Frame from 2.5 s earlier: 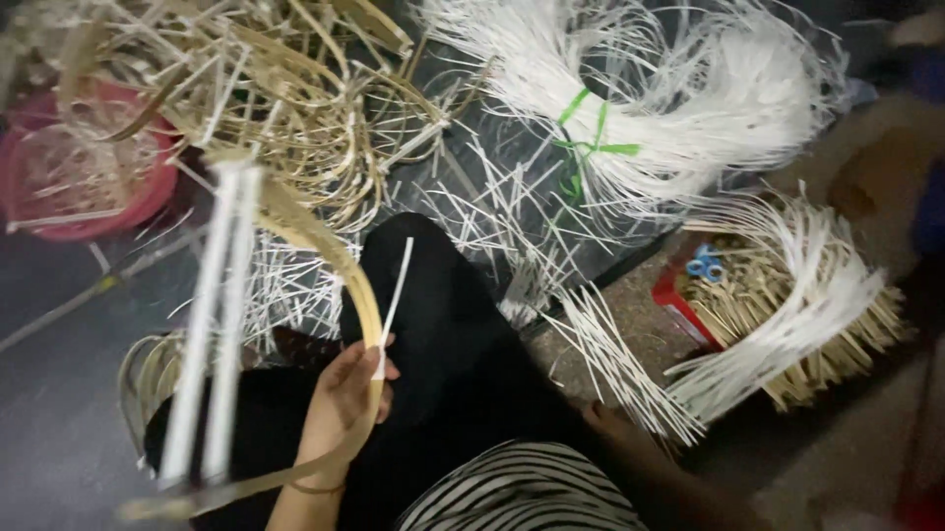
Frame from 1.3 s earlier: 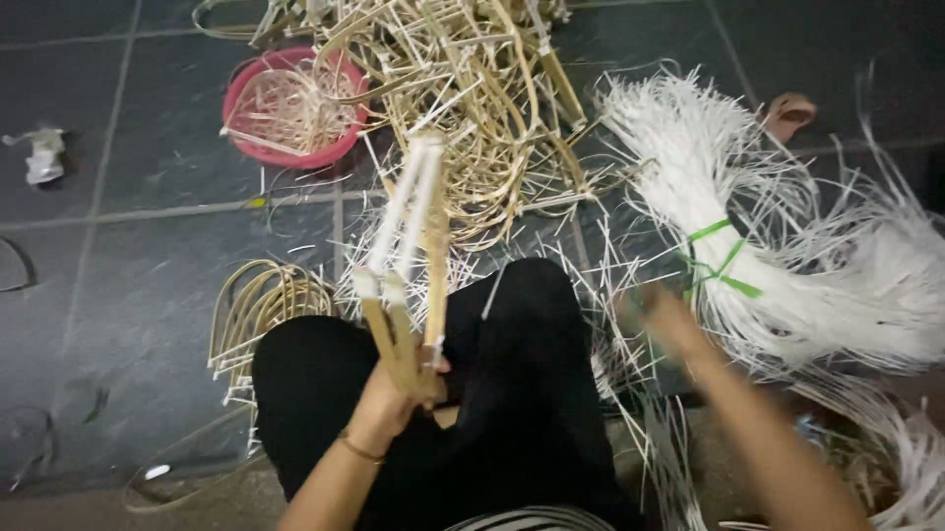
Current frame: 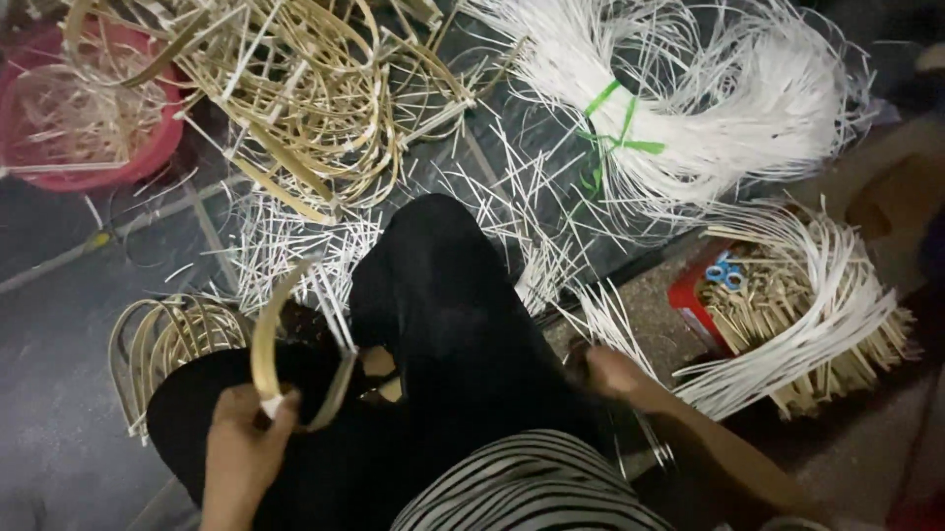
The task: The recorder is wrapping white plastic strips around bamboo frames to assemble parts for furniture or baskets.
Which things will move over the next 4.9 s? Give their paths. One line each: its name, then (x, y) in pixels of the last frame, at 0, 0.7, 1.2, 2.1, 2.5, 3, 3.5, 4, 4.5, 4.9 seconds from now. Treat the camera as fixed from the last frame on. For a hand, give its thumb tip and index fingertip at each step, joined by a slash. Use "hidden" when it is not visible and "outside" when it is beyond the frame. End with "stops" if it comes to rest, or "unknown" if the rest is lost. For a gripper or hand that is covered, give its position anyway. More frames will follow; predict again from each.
U-shaped bamboo frame with white crossbars: (288, 339) (318, 351) (314, 349) (330, 346) (329, 342) (325, 344) (270, 363) (262, 368) (309, 346) (316, 333)
white plastic strip: hidden (604, 223) (330, 219) (536, 193) hidden hidden hidden hidden hidden hidden
white plastic strip: hidden hidden hidden hidden (531, 159) (382, 210) (344, 414) (345, 410) (237, 291) (281, 332)
left hand: (300, 402)/(282, 404) (261, 380)/(265, 409) (261, 349)/(270, 363) (259, 361)/(271, 379) (254, 354)/(269, 368) (269, 356)/(282, 374) (276, 380)/(269, 358) (269, 376)/(255, 351) (281, 378)/(260, 362) (279, 351)/(281, 338)
right hand: (591, 384)/(595, 379) (614, 251)/(604, 247) (333, 237)/(328, 241) (527, 187)/(529, 192) (514, 170)/(513, 175) (374, 225)/(376, 222) (304, 378)/(286, 383) (298, 368)/(275, 375) (280, 337)/(309, 336) (311, 305)/(309, 293)

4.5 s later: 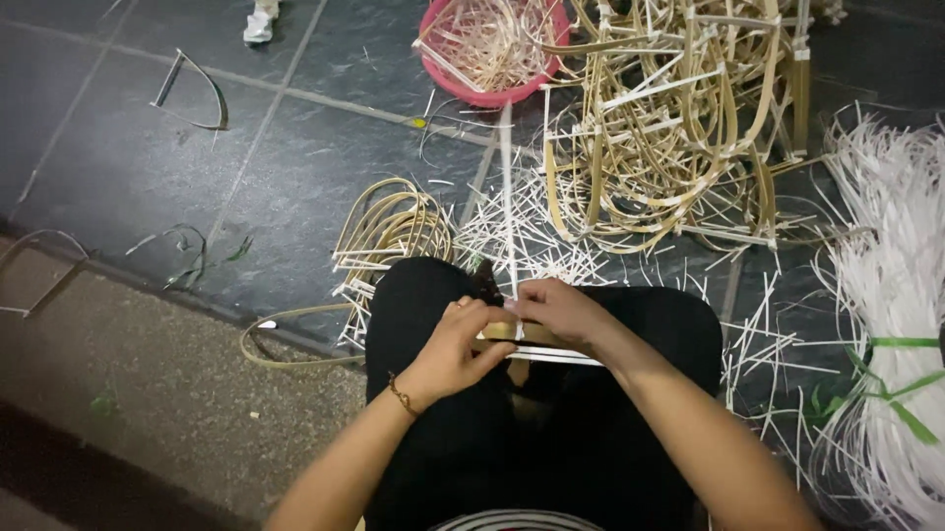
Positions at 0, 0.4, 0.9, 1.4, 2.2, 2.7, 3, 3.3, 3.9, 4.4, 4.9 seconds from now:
U-shaped bamboo frame with white crossbars: (532, 338) (539, 331) (534, 344) (542, 357) (545, 352) (539, 363) (534, 362) (550, 364) (530, 360) (605, 343) (551, 300)
white plastic strip: (511, 251) (530, 313) (566, 433) (537, 270) (522, 429) (525, 303) (531, 334) (522, 408) (509, 314) (535, 318) (515, 344)
left hand: (510, 348)/(508, 324) (519, 325)/(522, 315) (513, 348)/(523, 327) (520, 373)/(523, 340) (508, 356)/(511, 342) (519, 378)/(530, 355) (514, 367)/(524, 351) (514, 365)/(520, 349) (495, 375)/(522, 353) (503, 317)/(515, 313) (502, 335)/(525, 341)
right hand: (508, 307)/(522, 323) (546, 305)/(551, 295) (527, 391)/(528, 381) (523, 305)/(531, 325) (510, 406)/(510, 397) (517, 317)/(521, 338) (545, 335)/(546, 341) (518, 414)/(515, 404) (503, 330)/(507, 338) (558, 331)/(553, 307) (557, 343)/(550, 328)

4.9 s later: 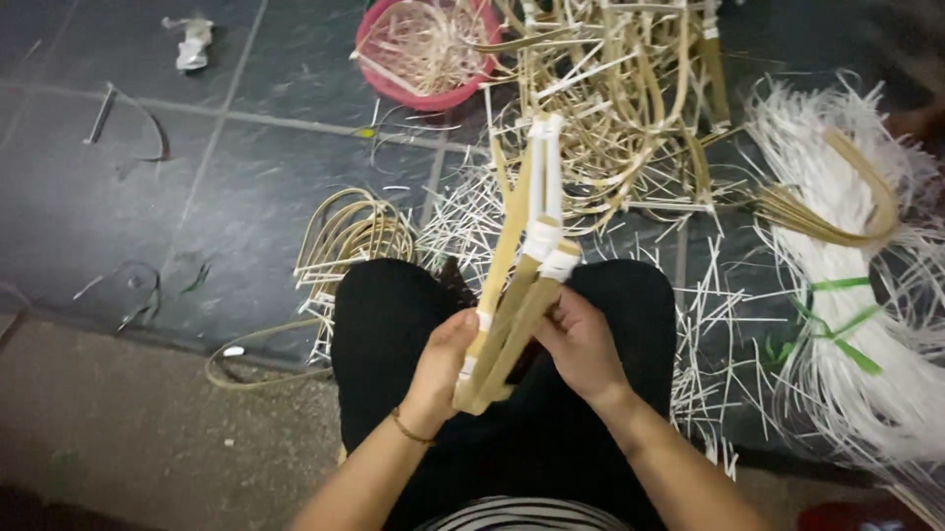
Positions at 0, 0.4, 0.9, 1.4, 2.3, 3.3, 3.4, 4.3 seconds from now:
U-shaped bamboo frame with white crossbars: (517, 273) (550, 279) (526, 269) (499, 263) (465, 270) (496, 286) (455, 287) (537, 284)
white plastic strip: (486, 320) (510, 299) hidden hidden (517, 293) (516, 312) (514, 315) hidden
left hand: (474, 314)/(497, 317) (483, 315)/(501, 322) (485, 318)/(504, 316) (489, 320)/(500, 319) (484, 306)/(504, 321) (465, 323)/(501, 333) (484, 324)/(503, 340) (490, 308)/(508, 321)
right hand: (525, 313)/(518, 300) (510, 297)/(514, 292) (509, 298)/(510, 291) (505, 304)/(513, 290) (515, 307)/(525, 301) (517, 323)/(507, 329) (523, 318)/(513, 327) (513, 346)/(499, 328)

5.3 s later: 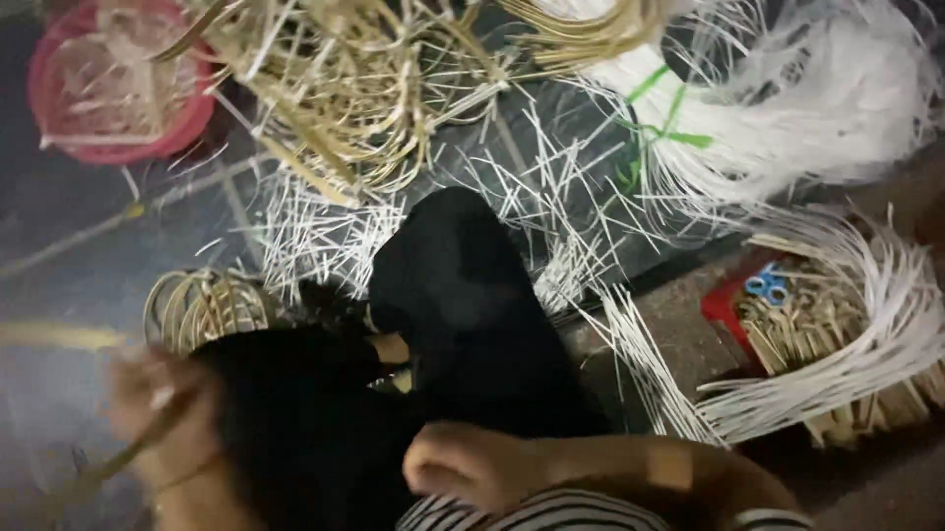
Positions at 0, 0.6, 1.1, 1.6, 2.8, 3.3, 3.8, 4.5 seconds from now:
U-shaped bamboo frame with white crossbars: (96, 391) (403, 347) (176, 354) (78, 430) (147, 392) (140, 415) (89, 441) (202, 362)
white plastic strip: (162, 398) (232, 406) (289, 413) (281, 452) (298, 396) (314, 367) (340, 398) (384, 360)
left hand: (154, 357)/(164, 363) (413, 357)/(416, 351) (220, 369)/(250, 374) (204, 437)/(219, 426) (218, 379)/(229, 368) (214, 363)/(227, 354) (212, 381)/(223, 376) (295, 383)/(290, 357)
right hand: (418, 481)/(421, 485) (439, 391)/(447, 388) (530, 277)/(532, 276) (511, 187)/(517, 189) unknown

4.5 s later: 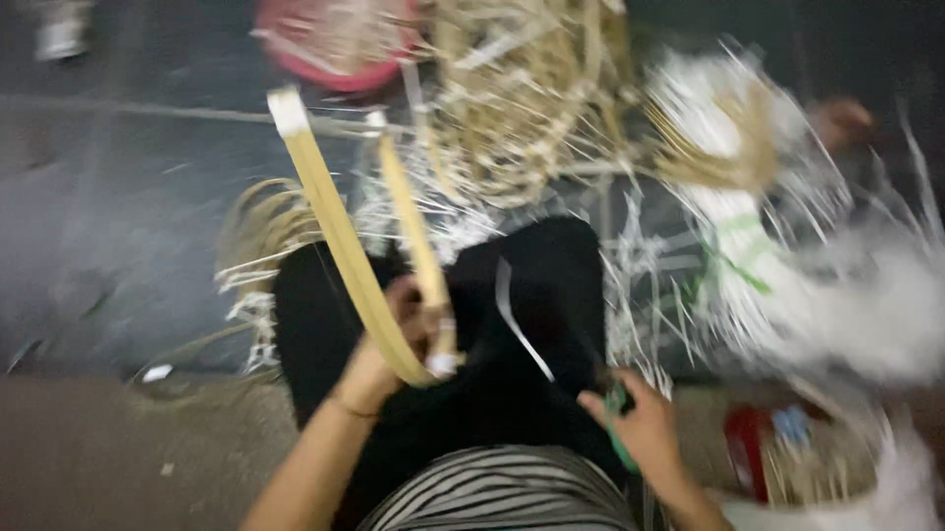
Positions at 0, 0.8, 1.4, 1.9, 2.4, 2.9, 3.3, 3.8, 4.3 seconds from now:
U-shaped bamboo frame with white crossbars: (376, 258) (444, 274) (460, 313) (459, 315) (425, 312) (434, 307) (463, 314) (451, 310) (443, 316)
white plastic strip: hidden (663, 406) (505, 243) (518, 201) (493, 370) (496, 366) (445, 290) (435, 342) (438, 317)
green-handled scissors: (619, 413) (628, 505) hidden hidden hidden hidden hidden hidden hidden
left hand: (438, 309)/(436, 289) (404, 299)/(394, 266) (410, 309)/(408, 323) (414, 303)/(403, 324) (419, 331)/(411, 311) (421, 323)/(423, 297) (435, 332)/(441, 306) (430, 323)/(431, 305) (439, 332)/(438, 317)
right hand: (582, 401)/(609, 372) (678, 380)/(683, 375) (515, 242)/(500, 238) (470, 245)/(469, 238) (442, 333)/(445, 319) (437, 323)/(436, 323) (435, 263)/(448, 269) (457, 325)/(457, 325) (446, 317)/(451, 319)

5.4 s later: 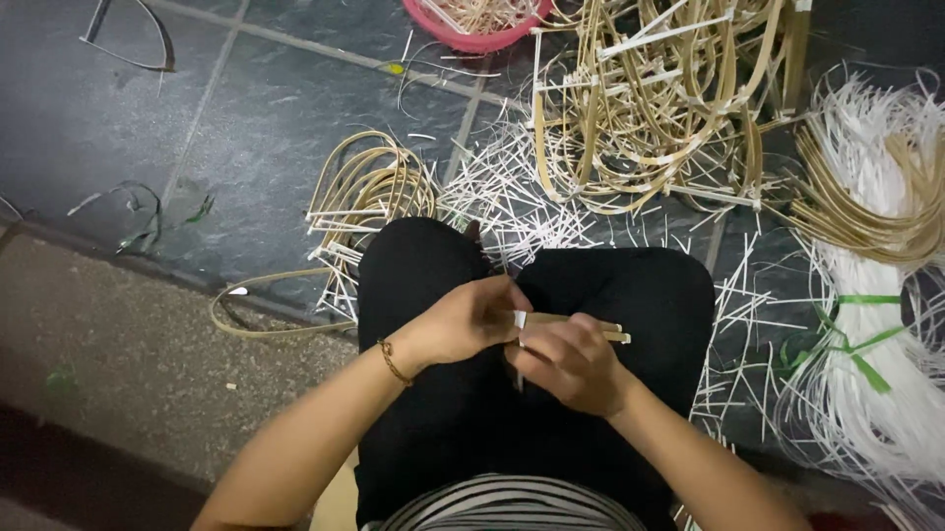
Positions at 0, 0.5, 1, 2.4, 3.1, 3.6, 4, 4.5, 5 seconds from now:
U-shaped bamboo frame with white crossbars: (549, 323) (536, 330) (535, 322) (583, 301) (523, 264) (538, 265) (522, 255) (541, 270) (568, 260)
white plastic strip: (520, 347) (535, 300) (530, 288) (502, 290) (492, 290) (496, 301) (497, 300) (498, 298) (508, 291)
left hand: (520, 329)/(525, 316) (515, 345)/(522, 322) (513, 333)/(521, 309) (459, 275)/(467, 265) (465, 287)/(484, 299) (479, 295)/(499, 310) (479, 297)/(500, 303) (486, 295)/(506, 305) (490, 288)/(501, 299)
right hand: (519, 365)/(514, 360) (534, 278)/(531, 293) (525, 285)/(541, 303) (596, 263)/(588, 249) (527, 322)/(518, 320) (507, 292)/(513, 282) (510, 304)/(512, 277) (505, 299)/(511, 286) (500, 335)/(496, 314)

